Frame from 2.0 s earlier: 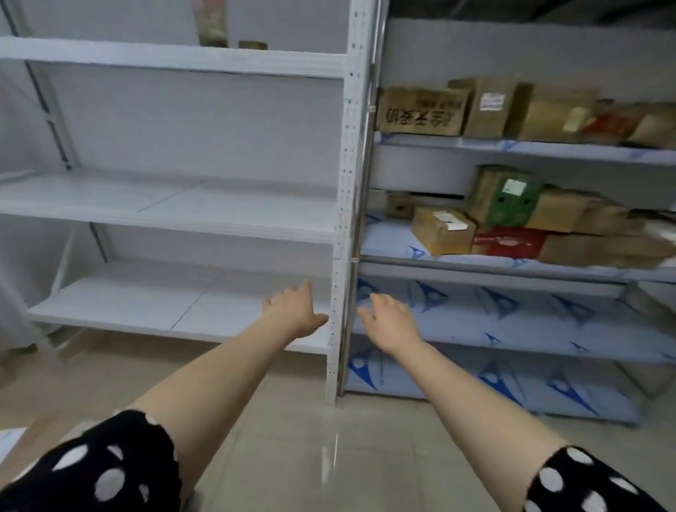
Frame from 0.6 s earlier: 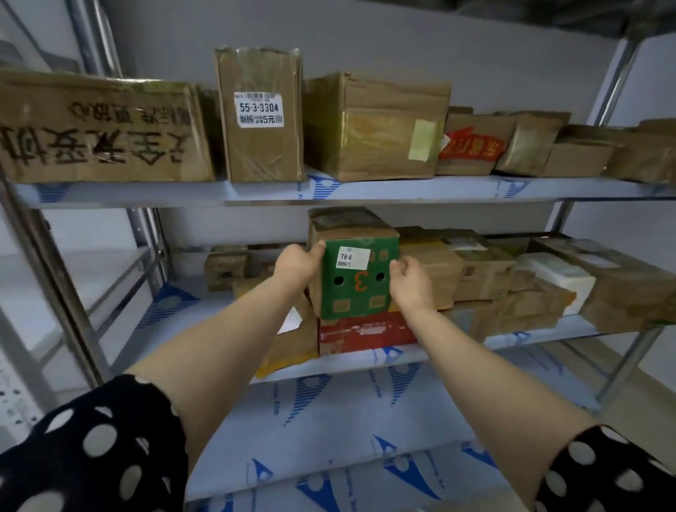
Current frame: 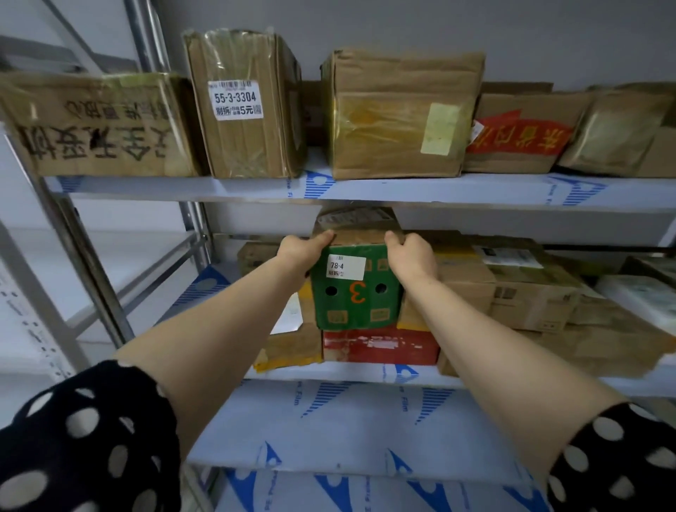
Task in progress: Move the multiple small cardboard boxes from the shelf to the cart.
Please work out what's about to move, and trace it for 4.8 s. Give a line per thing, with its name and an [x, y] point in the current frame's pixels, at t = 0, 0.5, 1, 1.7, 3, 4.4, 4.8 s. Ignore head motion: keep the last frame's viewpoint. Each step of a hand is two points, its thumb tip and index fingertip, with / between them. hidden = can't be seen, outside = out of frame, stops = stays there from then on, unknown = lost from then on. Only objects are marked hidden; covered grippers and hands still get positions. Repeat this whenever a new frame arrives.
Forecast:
cardboard box with green end: [356, 272] [267, 334] hidden hidden hidden hidden hidden
left hand: [334, 231]/[321, 243] [260, 284]/[253, 297] outside unknown
right hand: [394, 230]/[401, 243] [340, 292]/[344, 302] outside unknown

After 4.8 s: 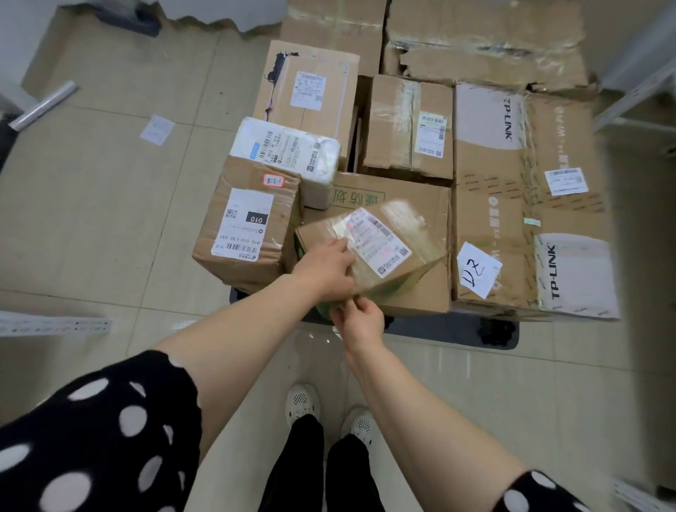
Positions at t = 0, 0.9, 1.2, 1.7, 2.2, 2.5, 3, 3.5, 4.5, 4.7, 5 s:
cardboard box with green end: [370, 248] [362, 250] [356, 249] [357, 243] [354, 239] [354, 240] [381, 254] stops
left hand: [352, 272]/[353, 247] [312, 280]/[333, 233] [275, 250]/[253, 209] [274, 250]/[227, 223] [276, 250]/[226, 224] [275, 251]/[225, 221] [434, 248]/[412, 181] outside unknown
right hand: [344, 304]/[338, 299] [397, 266]/[416, 267] [390, 259]/[411, 270] [389, 269]/[418, 275] [386, 256]/[411, 263] [384, 254]/[418, 260] [526, 273]/[553, 264] outside unknown

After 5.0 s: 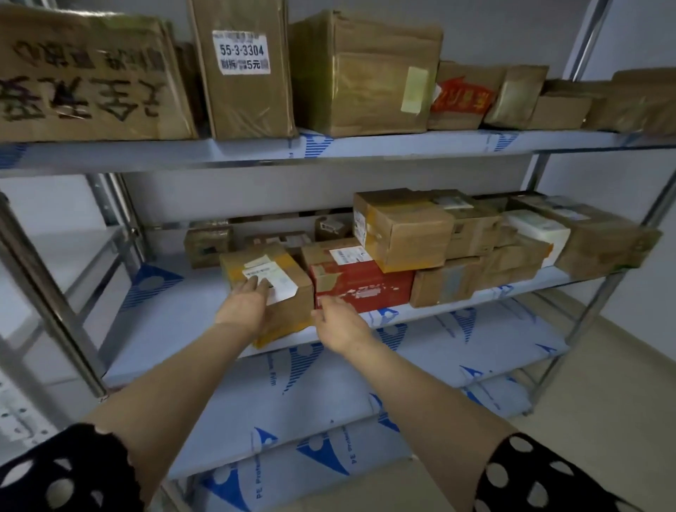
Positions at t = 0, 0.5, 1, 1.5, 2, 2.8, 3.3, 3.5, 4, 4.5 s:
yellow-taped box with 060 label: [269, 290] [271, 282] [259, 295] [255, 321] [144, 484] hidden hidden hidden hidden hidden
left hand: [263, 306]/[264, 273] [265, 302]/[267, 270] [250, 293]/[231, 281] [253, 348]/[220, 336] outside unknown
right hand: [316, 308]/[320, 306] [312, 268]/[310, 260] [274, 283]/[284, 279] [276, 344]/[276, 307] [171, 507]/[161, 437] unknown

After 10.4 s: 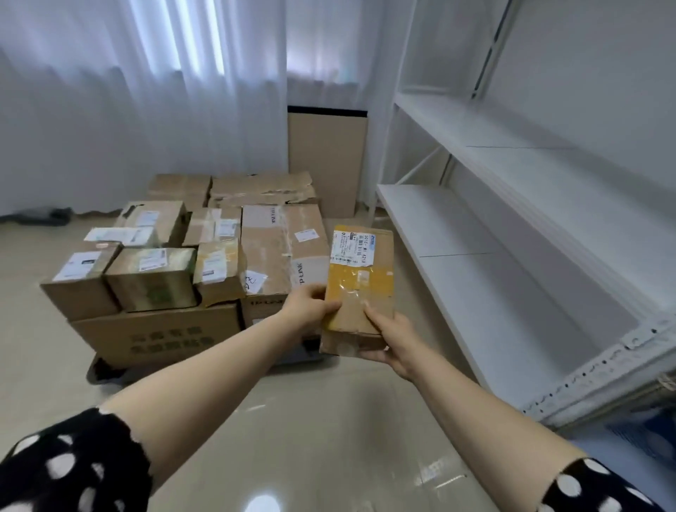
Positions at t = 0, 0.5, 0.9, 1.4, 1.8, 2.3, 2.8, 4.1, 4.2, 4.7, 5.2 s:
cardboard box with yellow tape band: [358, 289] [293, 250] [275, 253] [263, 261] [260, 264] [264, 269] [259, 260] stops
left hand: [341, 302]/[337, 291] [276, 250]/[272, 245] [242, 241]/[243, 245] [240, 254]/[237, 249] [247, 259]/[236, 250] [247, 258]/[240, 251] [287, 220]/[292, 208] outside outside outside outside
right hand: [361, 303]/[363, 304] [294, 250]/[298, 255] [275, 244]/[279, 248] [260, 252]/[264, 255] [257, 256]/[263, 258] [256, 258]/[271, 269] [299, 229]/[317, 231] outside outside unknown

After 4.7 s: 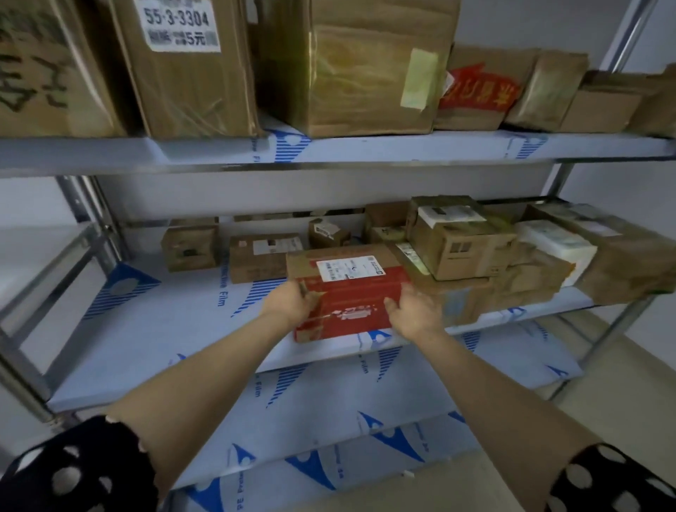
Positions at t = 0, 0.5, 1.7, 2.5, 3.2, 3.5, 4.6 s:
red and brown cardboard box: [349, 291] [336, 292] [299, 325] outside hidden hidden hidden
left hand: [316, 292]/[307, 295] [296, 301]/[285, 301] [291, 326]/[269, 332] outside unknown
right hand: [387, 297]/[399, 288] [373, 286]/[377, 276] [328, 297]/[337, 284] outside unknown

